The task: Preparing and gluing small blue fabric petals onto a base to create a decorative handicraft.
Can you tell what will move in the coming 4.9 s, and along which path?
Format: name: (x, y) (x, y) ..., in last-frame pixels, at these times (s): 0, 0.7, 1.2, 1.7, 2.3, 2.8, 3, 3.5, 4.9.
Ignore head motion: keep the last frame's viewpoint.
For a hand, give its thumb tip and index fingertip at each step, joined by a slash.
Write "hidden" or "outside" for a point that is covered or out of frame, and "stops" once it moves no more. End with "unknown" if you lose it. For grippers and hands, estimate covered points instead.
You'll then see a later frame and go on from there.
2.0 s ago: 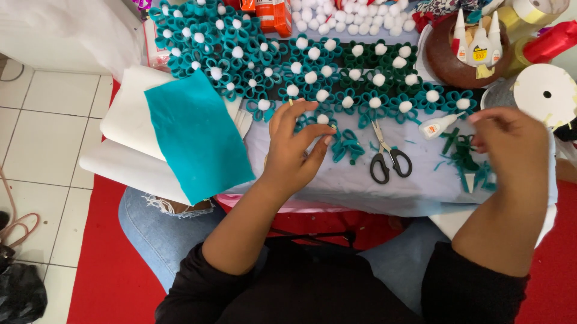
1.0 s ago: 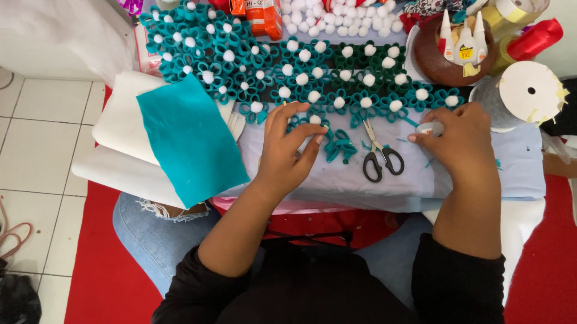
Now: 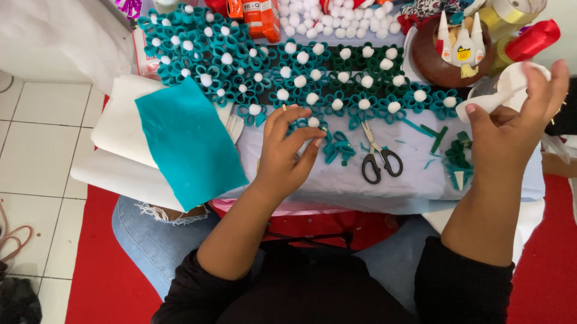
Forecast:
small white glue bottle: (482, 104) (471, 106) (432, 113) (409, 118) (401, 124) stops
bunch of dark green felt scraps: (459, 150) (459, 150) (459, 150) (459, 150) (459, 150) (459, 150) (459, 150) (459, 150) (480, 148)
teal felt strip: (416, 126) (416, 126) (416, 126) hidden hidden hidden (414, 127) (466, 126) (475, 124)
right hand: (467, 104)/(517, 68) (487, 96)/(538, 71) (429, 104)/(475, 69) (400, 115)/(416, 97) (386, 130)/(412, 96) (405, 140)/(399, 148) (430, 126)/(423, 133) (479, 131)/(477, 135) (493, 131)/(486, 138)

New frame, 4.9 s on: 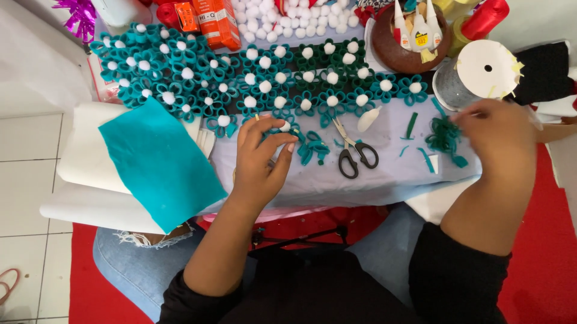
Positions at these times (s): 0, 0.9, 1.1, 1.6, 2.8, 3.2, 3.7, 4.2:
black-handled scissors: (352, 148) (352, 148) (352, 148) (348, 154) (343, 165) (342, 163) (346, 161) (346, 161)
bunch of dark green felt scraps: (443, 135) (482, 117) stops
right hand: (459, 113)/(455, 121) (407, 112)/(401, 115) (448, 105)/(435, 106) (363, 159)/(370, 152) (344, 133)/(347, 132) (344, 130)/(347, 130) (360, 123)/(361, 120) (496, 121)/(484, 118)

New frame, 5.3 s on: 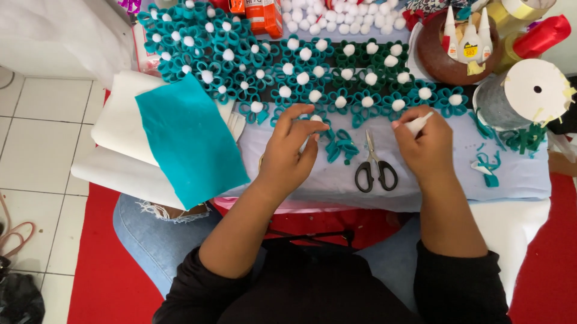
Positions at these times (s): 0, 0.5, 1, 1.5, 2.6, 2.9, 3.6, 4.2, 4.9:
small white glue bottle: (417, 124) (415, 124) (400, 126) (400, 128) (392, 131) stops
left hand: (311, 133)/(325, 126) (301, 130)/(315, 119) (301, 126)/(313, 117) (290, 126)/(293, 115) (299, 131)/(299, 117) (310, 140)/(314, 125) (283, 124)/(289, 117) stops
right hand: (395, 122)/(400, 121) (392, 113)/(396, 121) (380, 128)/(390, 120) (392, 137)/(395, 128) (336, 141)/(332, 141) (330, 146)/(326, 148) (315, 156)/(310, 163) (311, 156)/(309, 165) (307, 162)/(311, 163)

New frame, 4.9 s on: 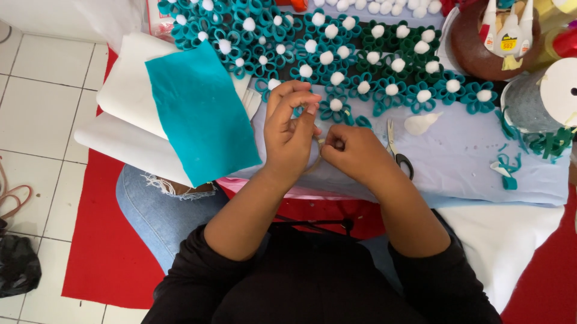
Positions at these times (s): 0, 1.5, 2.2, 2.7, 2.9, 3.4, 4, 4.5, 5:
left hand: (310, 103)/(319, 99) (304, 105)/(313, 96) (304, 106)/(312, 96) (307, 106)/(316, 99) (321, 114)/(332, 107) (328, 122)/(339, 109) (296, 101)/(303, 88) (297, 102)/(303, 91) (297, 102)/(304, 93)
right hand: (325, 149)/(328, 151) (326, 139)/(329, 143) (323, 141)/(327, 143) (326, 138)/(336, 132) (351, 117)/(353, 112) (348, 119)/(349, 118) (326, 125)/(325, 123) (318, 131)/(320, 135) (318, 133)/(321, 136)

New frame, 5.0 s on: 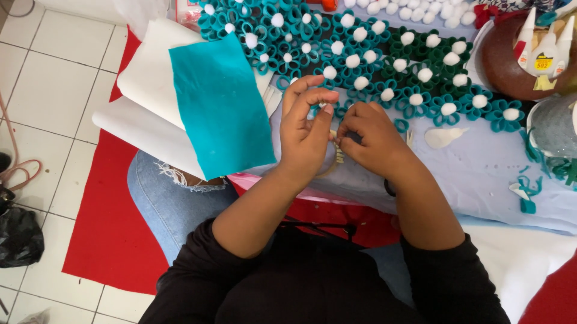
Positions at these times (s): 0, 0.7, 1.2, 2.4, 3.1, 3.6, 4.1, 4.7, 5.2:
left hand: (325, 104)/(334, 97) (339, 111)/(345, 101) (351, 134)/(375, 115) (329, 152)/(353, 92) (334, 157)/(353, 95) (330, 156)/(350, 96) (333, 157)/(349, 98) (357, 164)/(390, 114) (355, 184)/(411, 143)
right hand: (339, 137)/(341, 140) (371, 115)/(368, 112) (368, 128)/(368, 124) (349, 191)/(337, 165) (345, 191)/(335, 164) (343, 192)/(336, 162) (339, 194)/(340, 166) (396, 170)/(389, 165) (381, 170)/(378, 172)

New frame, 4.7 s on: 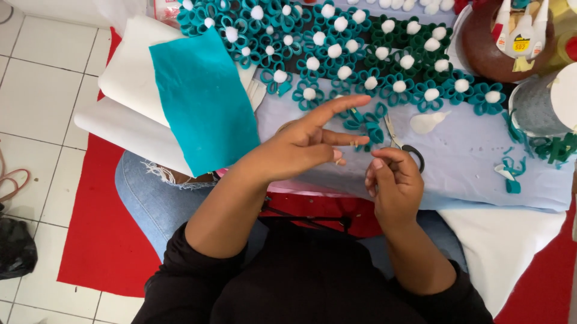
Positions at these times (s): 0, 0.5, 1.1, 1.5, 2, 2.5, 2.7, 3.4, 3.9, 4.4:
left hand: (339, 154)/(368, 102) (339, 174)/(390, 130) (343, 175)/(394, 138) (342, 178)/(396, 148) (320, 151)/(338, 112) (320, 150)/(332, 108) (319, 151)/(330, 108) (321, 151)/(332, 110) (345, 134)/(356, 98) (361, 130)/(382, 102)
right hand: (380, 159)/(373, 155) (366, 159)/(363, 162) (370, 158)/(367, 163) (373, 157)/(368, 162) (331, 172)/(328, 166) (330, 170)/(325, 164) (330, 170)/(325, 164) (334, 171)/(327, 165) (344, 174)/(339, 172) (367, 161)/(365, 156)

